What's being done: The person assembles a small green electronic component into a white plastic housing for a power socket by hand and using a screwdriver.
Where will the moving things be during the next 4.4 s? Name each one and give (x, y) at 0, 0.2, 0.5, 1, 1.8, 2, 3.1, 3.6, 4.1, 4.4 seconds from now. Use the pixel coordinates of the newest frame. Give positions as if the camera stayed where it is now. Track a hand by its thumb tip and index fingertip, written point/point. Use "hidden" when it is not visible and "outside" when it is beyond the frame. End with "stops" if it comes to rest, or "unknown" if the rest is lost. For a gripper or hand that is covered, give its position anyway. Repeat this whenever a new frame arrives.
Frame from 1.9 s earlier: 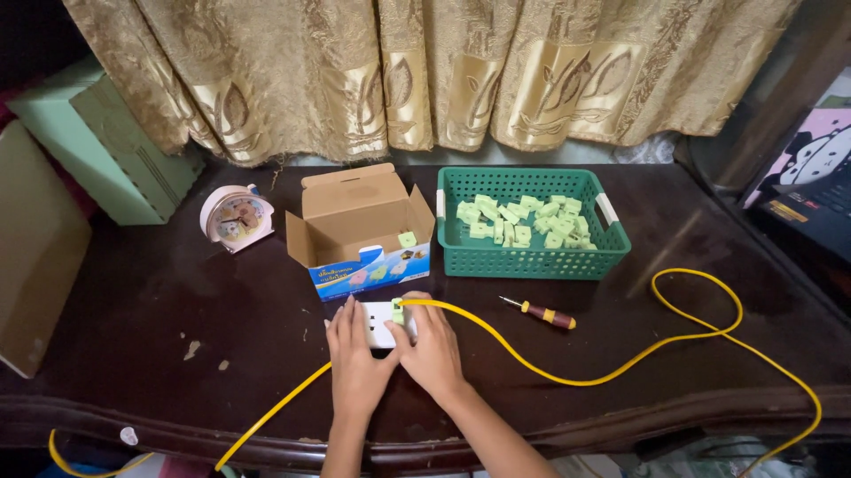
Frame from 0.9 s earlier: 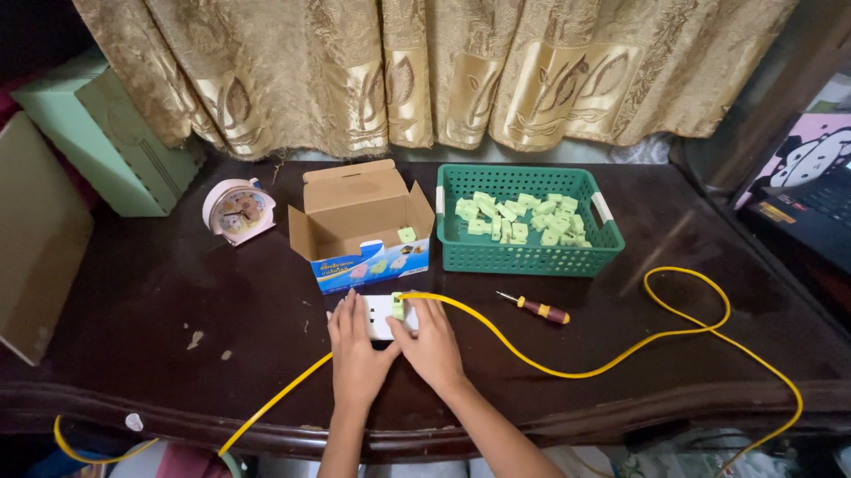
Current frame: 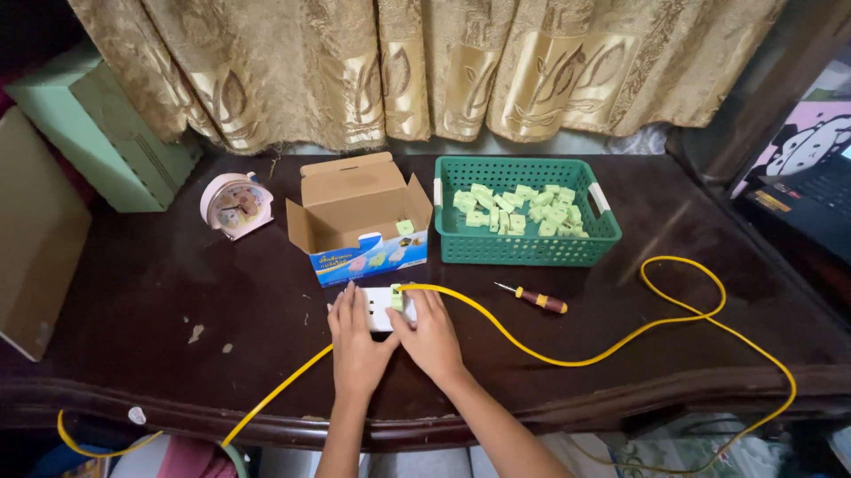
light green plug with yellow cable: (396, 297) (398, 296) (397, 302) (398, 307) (399, 309) (400, 315) (402, 309) (402, 309) (402, 304) (400, 301)
left hand: (397, 320)/(360, 287) (397, 321)/(360, 287) (397, 325)/(360, 291) (398, 332)/(361, 297) (398, 336)/(361, 300) (401, 339)/(363, 303) (403, 332)/(365, 298) stops

